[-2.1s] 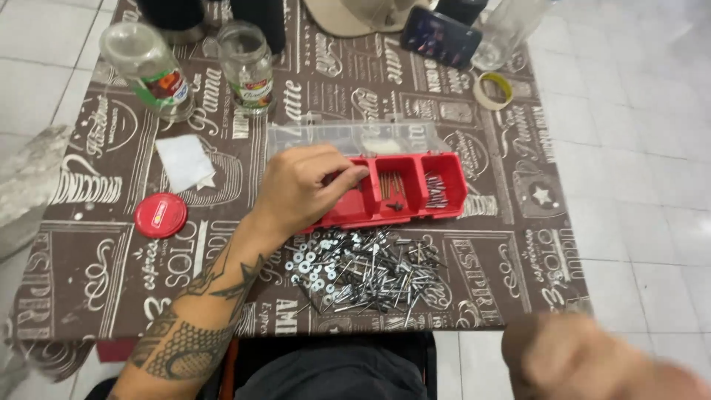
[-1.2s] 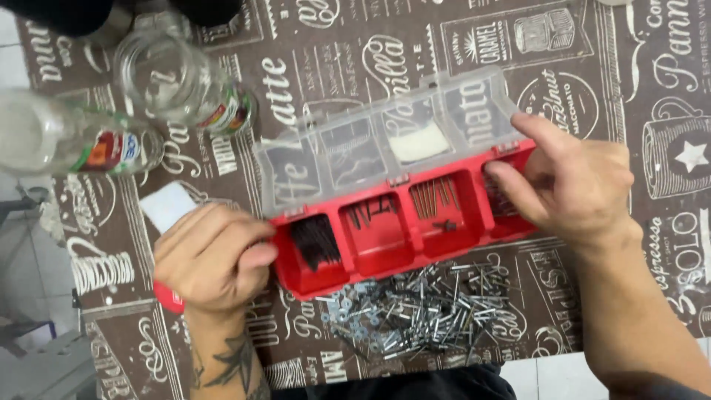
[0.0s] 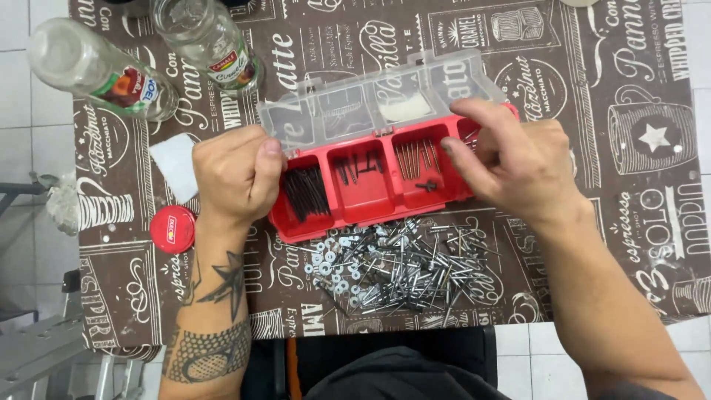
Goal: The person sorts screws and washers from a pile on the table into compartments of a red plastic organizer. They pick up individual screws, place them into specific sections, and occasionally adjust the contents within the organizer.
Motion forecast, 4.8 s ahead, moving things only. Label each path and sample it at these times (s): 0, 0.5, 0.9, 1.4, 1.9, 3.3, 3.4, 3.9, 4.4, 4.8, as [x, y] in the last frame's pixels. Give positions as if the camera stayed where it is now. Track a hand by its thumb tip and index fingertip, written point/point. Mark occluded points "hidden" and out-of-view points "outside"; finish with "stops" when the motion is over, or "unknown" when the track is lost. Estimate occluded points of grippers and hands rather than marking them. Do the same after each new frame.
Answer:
left hand: [268, 143]/[271, 179] [286, 141]/[283, 183] [297, 147]/[278, 186] [312, 162]/[309, 197] [381, 212]/[380, 207] [346, 161]/[342, 166] [347, 160]/[341, 167] [346, 165]/[343, 169] [345, 165]/[343, 169] [342, 160]/[333, 172]
right hand: [451, 139]/[454, 110] [421, 237]/[410, 220] [412, 265]/[396, 253] [402, 258]/[416, 260] [404, 202]/[408, 197] [483, 131]/[480, 131] [480, 137]/[493, 156] [511, 138]/[509, 177] [440, 149]/[444, 143] [372, 244]/[364, 240]

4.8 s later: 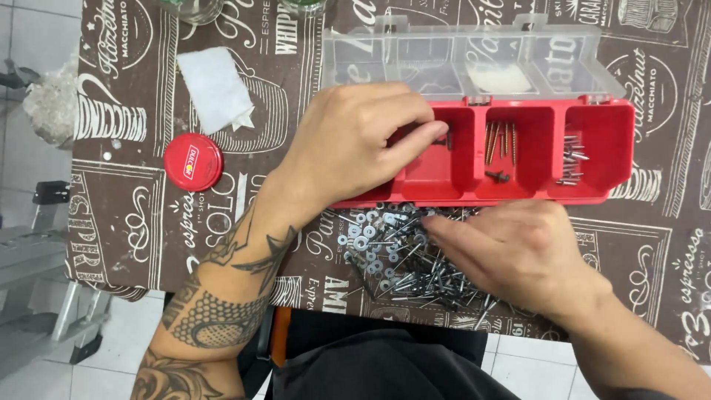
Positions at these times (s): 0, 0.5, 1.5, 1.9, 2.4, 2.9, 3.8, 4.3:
long silver screw: hidden hidden [494, 186] [486, 182] [479, 192] [487, 178] [494, 175] [497, 177]
left hand: [438, 122]/[420, 135] [436, 126]/[424, 133] [455, 186]/[464, 186] [456, 186]/[463, 187] [458, 190]/[471, 188] [452, 180]/[467, 171] [458, 171]/[469, 168] [460, 170]/[471, 168]
right hand: [437, 228]/[431, 222] [422, 227]/[426, 237] [477, 193]/[478, 186] [475, 192]/[477, 182] [472, 193]/[471, 188] [497, 187]/[497, 171] [500, 177]/[493, 172] [500, 178]/[491, 173]

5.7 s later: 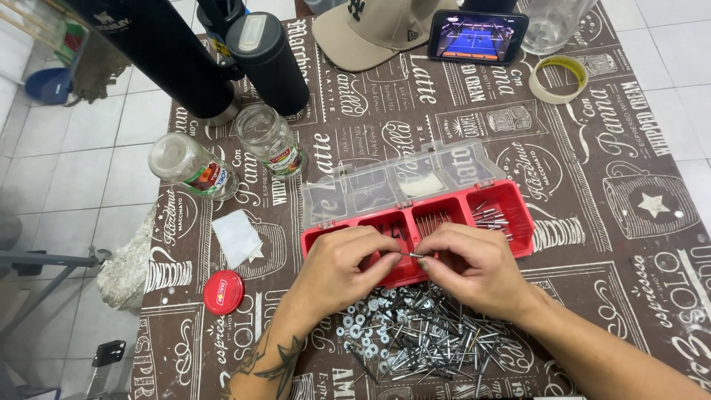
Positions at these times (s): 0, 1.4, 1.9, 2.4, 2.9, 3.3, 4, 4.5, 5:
long black screw: hidden hidden hidden hidden hidden hidden [443, 281] [434, 275] [425, 268]
left hand: [398, 257]/[402, 252] [399, 259]/[400, 257] [399, 261]/[398, 258] [393, 256]/[395, 251] [442, 345]/[417, 323] [425, 324]/[415, 327] [426, 290]/[432, 278] [412, 273]/[416, 267] [421, 289]/[421, 264]
right hand: [419, 257]/[413, 252] [424, 257]/[417, 252] [439, 238]/[432, 232] [493, 208]/[512, 225] [452, 221]/[451, 212] [425, 246]/[421, 234] [428, 252]/[419, 243] [418, 262]/[415, 252] [419, 266]/[419, 256]

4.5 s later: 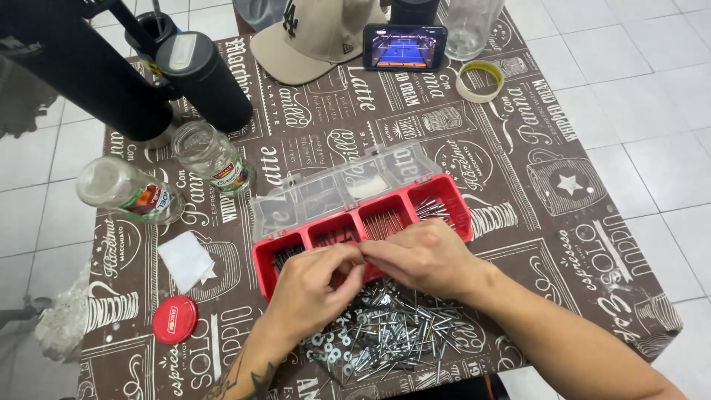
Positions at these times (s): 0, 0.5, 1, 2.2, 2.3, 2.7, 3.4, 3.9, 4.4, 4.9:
long black screw: [382, 268] [372, 262] [362, 256] [360, 256] [359, 256] [341, 258] [270, 275] hidden hidden hidden
left hand: [362, 270]/[365, 263] [369, 283]/[367, 258] [358, 256]/[366, 251] [365, 266]/[357, 255] [368, 275]/[360, 258] [228, 207]/[250, 212] [191, 201]/[246, 209] [179, 209]/[239, 216] [236, 202]/[266, 216] [337, 252]/[338, 260]
right hand: [366, 258]/[363, 249] [367, 261]/[366, 253] [370, 258]/[364, 251] [364, 253]/[359, 249] [365, 251]/[360, 249] [353, 239]/[348, 235] [265, 252]/[269, 256] [274, 226]/[285, 238] [394, 164]/[392, 163] [432, 148]/[430, 140]

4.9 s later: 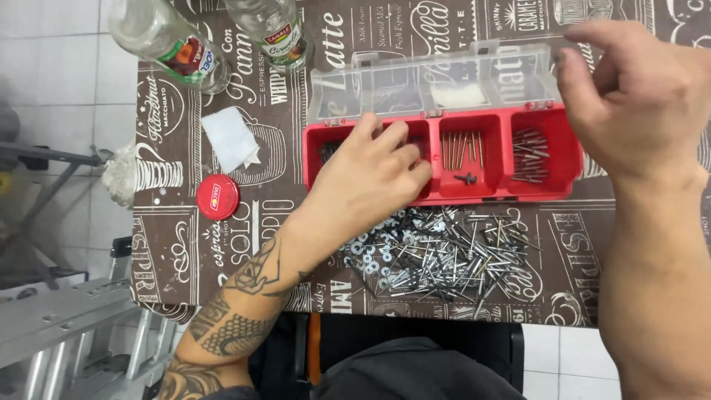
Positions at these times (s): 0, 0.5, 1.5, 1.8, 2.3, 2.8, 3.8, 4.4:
left hand: [402, 164]/[401, 173] [395, 147]/[395, 164] [334, 68]/[339, 91] [298, 70]/[302, 97] [299, 77]/[305, 91] [301, 77]/[303, 95] [295, 79]/[299, 94] [306, 81]/[303, 90]
right hand: [569, 47]/[572, 33] [578, 37]/[578, 34] [498, 134]/[511, 140] [486, 179]/[499, 189] [467, 176]/[479, 179] [466, 166]/[457, 158] [424, 149]/[398, 141] [430, 130]/[396, 130]

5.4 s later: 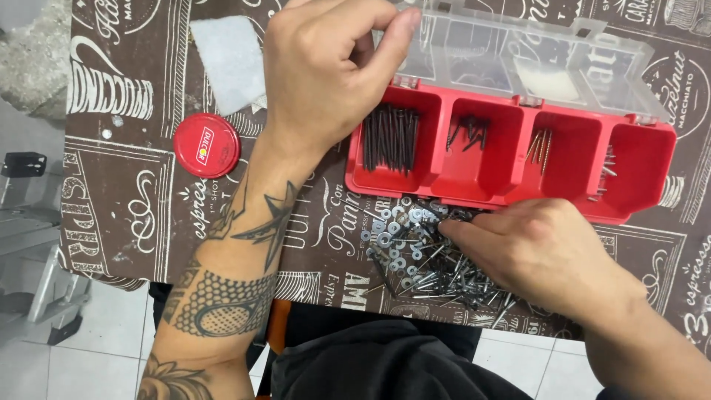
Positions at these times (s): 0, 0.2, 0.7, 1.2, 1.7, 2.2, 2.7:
silver round-head screw: hidden hidden hidden hidden [490, 242] [533, 189] [536, 183]
left hand: [411, 10]/[395, 47] [412, 10]/[390, 52] [410, 11]/[363, 75] [428, 18]/[402, 62] [458, 76]/[448, 101] [540, 201]/[546, 184] [518, 191]/[534, 178]
right hand: [463, 231]/[453, 229] [462, 234]/[459, 228] [485, 230]/[485, 214] [476, 251]/[489, 264] [492, 245]/[500, 250] [506, 212]/[507, 201] [536, 197]/[556, 171]

